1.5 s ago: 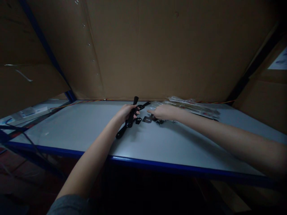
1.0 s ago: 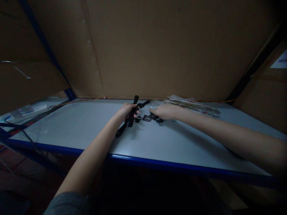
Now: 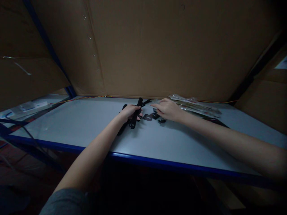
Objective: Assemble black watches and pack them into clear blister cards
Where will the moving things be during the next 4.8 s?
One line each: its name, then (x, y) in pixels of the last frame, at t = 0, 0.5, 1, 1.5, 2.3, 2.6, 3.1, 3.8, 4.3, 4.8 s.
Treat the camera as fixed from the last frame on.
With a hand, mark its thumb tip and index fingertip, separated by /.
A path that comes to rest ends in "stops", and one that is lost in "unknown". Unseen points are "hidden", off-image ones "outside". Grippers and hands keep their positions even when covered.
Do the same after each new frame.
black watch strap: (136, 112) (147, 117) (152, 120) (149, 118) (146, 117) (143, 113) (143, 114) (144, 115) (148, 118) (148, 117)
shiny square watch piece: hidden (153, 114) (152, 118) (150, 115) (146, 114) (143, 111) (143, 112) (144, 113) (149, 116) hidden
small black watch part: hidden hidden hidden hidden (169, 115) (169, 115) (169, 114) (170, 112) (155, 113) (152, 114)
left hand: (140, 108)/(143, 111) (147, 108)/(152, 114) (154, 117)/(157, 115) (155, 120)/(154, 116) (151, 115)/(149, 114) (145, 109)/(146, 109) (145, 110)/(145, 110) (146, 110)/(147, 111) (148, 117)/(151, 115) (149, 117)/(152, 115)
right hand: (158, 110)/(151, 105) (151, 108)/(153, 100) (152, 111)/(152, 105) (152, 112)/(156, 115) (164, 105)/(165, 108) (167, 115)/(166, 112) (167, 116)/(166, 112) (165, 110)/(168, 110) (151, 108)/(156, 110) (150, 113)/(152, 112)

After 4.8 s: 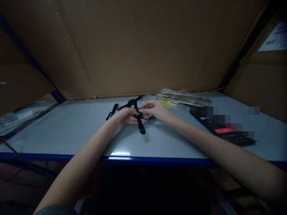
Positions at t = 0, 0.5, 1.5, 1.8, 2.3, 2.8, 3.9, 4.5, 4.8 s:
left hand: (139, 115)/(143, 113) (140, 116)/(142, 112) (141, 116)/(141, 113) (141, 117)/(140, 113) (141, 117)/(141, 114) (142, 119)/(142, 115) stops
right hand: (139, 111)/(141, 110) (139, 110)/(141, 110) (150, 107)/(150, 104) (156, 114)/(153, 112) (152, 112)/(151, 113) (144, 109)/(143, 111) (142, 114)/(139, 116) (144, 114)/(138, 117) (145, 115)/(139, 113)

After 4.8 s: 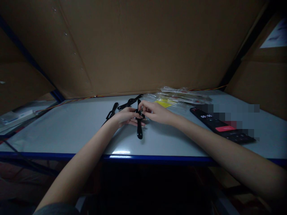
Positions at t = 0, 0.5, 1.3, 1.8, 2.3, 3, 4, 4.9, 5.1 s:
right hand: (146, 114)/(139, 111) (141, 113)/(141, 112) (141, 112)/(142, 113) (140, 112)/(141, 113) (139, 111)/(144, 116) (142, 107)/(146, 114) (140, 109)/(142, 115) (140, 109)/(143, 115) (140, 108)/(143, 112)

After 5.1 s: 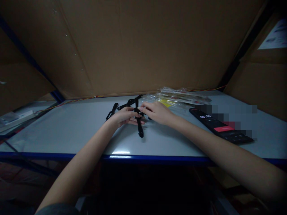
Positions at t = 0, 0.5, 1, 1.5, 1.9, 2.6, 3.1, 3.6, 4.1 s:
black watch strap: (139, 116) (138, 116) (138, 116) (138, 116) (137, 115) (135, 113) (136, 113) (139, 108) (138, 107)
clear plastic blister: (161, 100) (161, 100) (161, 100) (161, 100) (161, 100) (162, 99) (159, 90) (138, 107) (137, 106)
left hand: (141, 117)/(142, 111) (141, 116)/(142, 110) (141, 117)/(142, 110) (140, 117)/(141, 110) (141, 114)/(141, 111) (139, 111)/(138, 108) (137, 106)/(139, 108) (137, 104)/(140, 104) (138, 103)/(139, 102)
right hand: (140, 109)/(142, 112) (139, 111)/(142, 115) (139, 109)/(142, 112) (138, 109)/(140, 116) (158, 97)/(160, 94) (165, 103)/(170, 103) (164, 91)/(168, 93) (140, 111)/(142, 103) (140, 109)/(142, 103)

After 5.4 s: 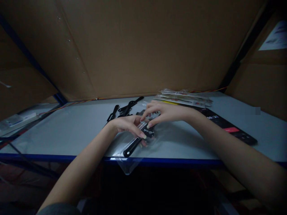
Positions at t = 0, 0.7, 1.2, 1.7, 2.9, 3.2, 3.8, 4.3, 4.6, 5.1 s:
black watch strap: (146, 130) (130, 100) (135, 105) (138, 113) (131, 111) stops
clear plastic blister: (141, 137) (128, 95) (132, 109) (138, 116) (131, 113) (131, 112) (131, 112) (130, 112) (131, 112) (132, 115)
printed backing card: (169, 103) (169, 103) (169, 103) (169, 103) (169, 103) (169, 103) (169, 103) (169, 103) (161, 104) (160, 98)
left hand: (145, 137)/(155, 128) (135, 108)/(132, 96) (136, 104)/(142, 103) (142, 111)/(146, 106) (135, 107)/(134, 104) (135, 107)/(133, 104) (135, 107)/(134, 105) (135, 107)/(134, 104) (135, 107)/(135, 105) (135, 108)/(136, 106)
right hand: (150, 127)/(143, 122) (141, 113)/(140, 104) (151, 102)/(146, 104) (155, 96)/(147, 95) (167, 108)/(160, 103) (166, 106)/(161, 108) (174, 107)/(161, 98) (168, 102)/(164, 103) (162, 108)/(164, 105) (163, 103)/(163, 103)

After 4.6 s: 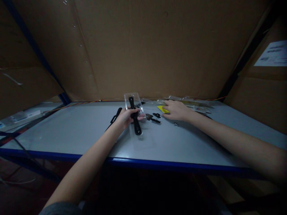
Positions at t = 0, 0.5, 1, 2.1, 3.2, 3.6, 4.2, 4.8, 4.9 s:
black watch strap: (135, 115) (135, 116) (135, 116) (137, 116) (115, 106) (121, 106) (115, 108) (130, 110) (134, 111)
clear plastic blister: (135, 115) (135, 117) (136, 118) (137, 116) (113, 104) (117, 102) (114, 106) (129, 106) (131, 105)
printed backing card: (165, 109) (164, 103) (174, 90) (157, 98) (170, 126) (157, 129) (170, 127) (153, 135) (153, 136)
left hand: (138, 111)/(138, 108) (138, 111)/(139, 110) (138, 111)/(138, 109) (142, 110)/(142, 108) (115, 101)/(113, 100) (123, 102)/(122, 100) (113, 102)/(113, 99) (136, 109)/(136, 106) (139, 113)/(138, 108)
right hand: (164, 113)/(165, 110) (165, 108)/(165, 108) (177, 74)/(176, 74) (162, 90)/(161, 90) (161, 120)/(160, 120) (148, 121)/(148, 120) (159, 121)/(157, 121) (143, 120)/(145, 118) (143, 120)/(146, 119)

